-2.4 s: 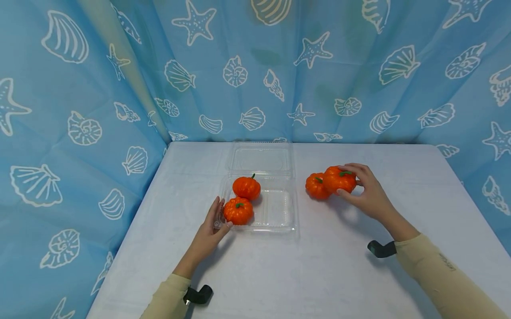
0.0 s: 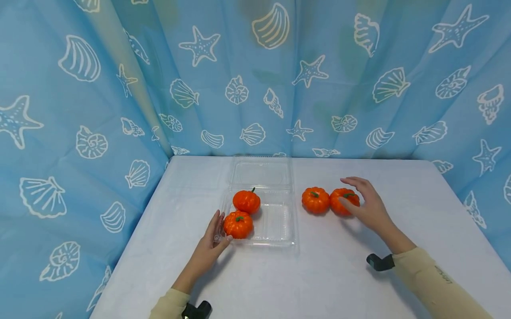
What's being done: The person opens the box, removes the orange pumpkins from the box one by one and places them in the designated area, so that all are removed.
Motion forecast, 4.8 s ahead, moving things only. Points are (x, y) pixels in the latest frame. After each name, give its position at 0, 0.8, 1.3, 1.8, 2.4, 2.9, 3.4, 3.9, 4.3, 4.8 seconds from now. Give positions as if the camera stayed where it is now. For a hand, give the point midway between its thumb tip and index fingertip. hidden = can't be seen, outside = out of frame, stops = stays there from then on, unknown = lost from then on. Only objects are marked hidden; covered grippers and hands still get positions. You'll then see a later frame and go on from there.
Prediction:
small orange pumpkin: (247, 202) (247, 202) (247, 202) (247, 202) (246, 202) (247, 202) (251, 201) (257, 201) (264, 199) (274, 198)
right hand: (340, 189) (297, 190) (278, 191) (264, 194) (252, 195) (253, 197) (256, 197) (262, 199) (269, 197) (278, 197)

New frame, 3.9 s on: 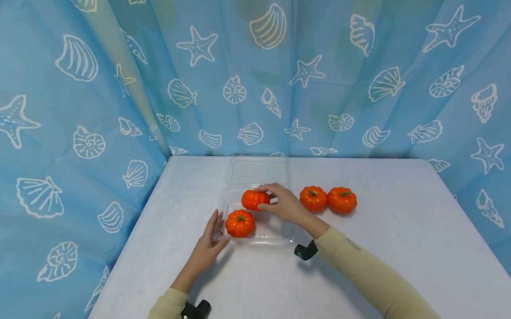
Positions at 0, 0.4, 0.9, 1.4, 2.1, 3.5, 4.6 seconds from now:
small orange pumpkin: (255, 200) (262, 198) (272, 197) (283, 196) (309, 206) (317, 220) (318, 220)
right hand: (260, 197) (267, 196) (276, 196) (288, 196) (312, 208) (322, 223) (327, 225)

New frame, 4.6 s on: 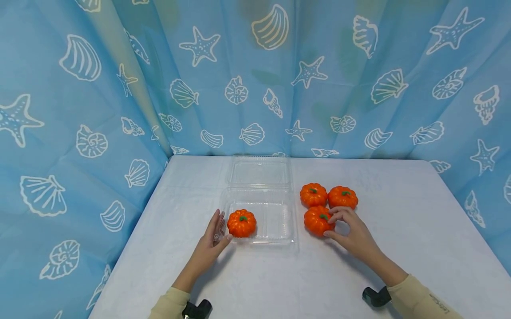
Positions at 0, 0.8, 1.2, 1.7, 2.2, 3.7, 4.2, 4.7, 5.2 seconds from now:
small orange pumpkin: (242, 223) (242, 223) (242, 223) (242, 223) (242, 223) (255, 221) (262, 213) (280, 207) (300, 204)
right hand: (328, 226) (308, 215) (284, 209) (265, 213) (250, 214) (259, 218) (265, 211) (283, 205) (301, 203)

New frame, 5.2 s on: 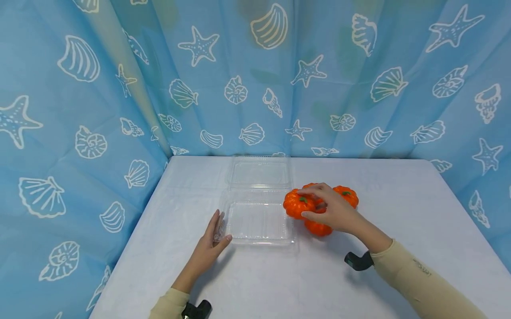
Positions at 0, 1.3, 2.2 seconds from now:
small orange pumpkin: (300, 204) (351, 217) (343, 223)
right hand: (301, 203) (352, 214) (343, 221)

